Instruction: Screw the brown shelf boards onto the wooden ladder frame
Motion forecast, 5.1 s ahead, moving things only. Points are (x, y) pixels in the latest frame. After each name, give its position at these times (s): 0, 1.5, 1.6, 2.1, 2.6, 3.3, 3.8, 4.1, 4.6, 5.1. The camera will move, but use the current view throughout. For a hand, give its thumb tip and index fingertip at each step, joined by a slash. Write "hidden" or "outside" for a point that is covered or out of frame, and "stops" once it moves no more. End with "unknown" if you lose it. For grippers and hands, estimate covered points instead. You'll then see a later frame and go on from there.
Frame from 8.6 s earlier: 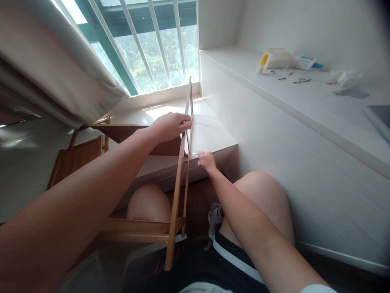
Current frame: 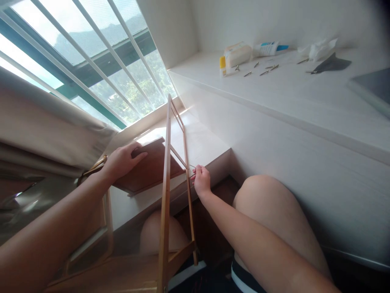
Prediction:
wooden ladder frame: (166, 181) (165, 187) (167, 189) (170, 190) (169, 193) (163, 192) stops
brown wooden shelf board: (148, 167) (134, 176) (134, 177) (128, 177) (125, 179) stops
small metal hex key: (193, 167) (195, 170) (194, 171) (194, 172) (192, 175) stops
left hand: (146, 155)/(142, 151) (166, 150)/(162, 157) (167, 152)/(162, 158) (168, 153)/(164, 158) (168, 155)/(162, 160) (164, 157)/(156, 164) stops
right hand: (199, 165)/(194, 172) (198, 167)/(198, 175) (198, 167)/(198, 175) (196, 168)/(198, 176) (194, 171)/(197, 177) stops

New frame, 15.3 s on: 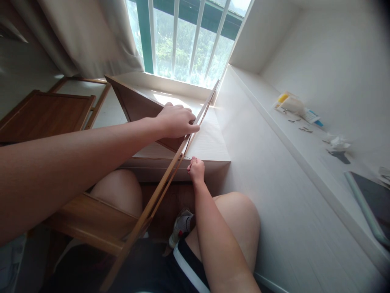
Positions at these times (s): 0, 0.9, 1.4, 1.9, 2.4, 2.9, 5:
wooden ladder frame: (174, 163) (173, 163) (172, 163) (173, 164) (173, 164) (173, 164) (180, 147)
brown wooden shelf board: (146, 111) (145, 111) (144, 110) (144, 110) (145, 110) (145, 110) (159, 109)

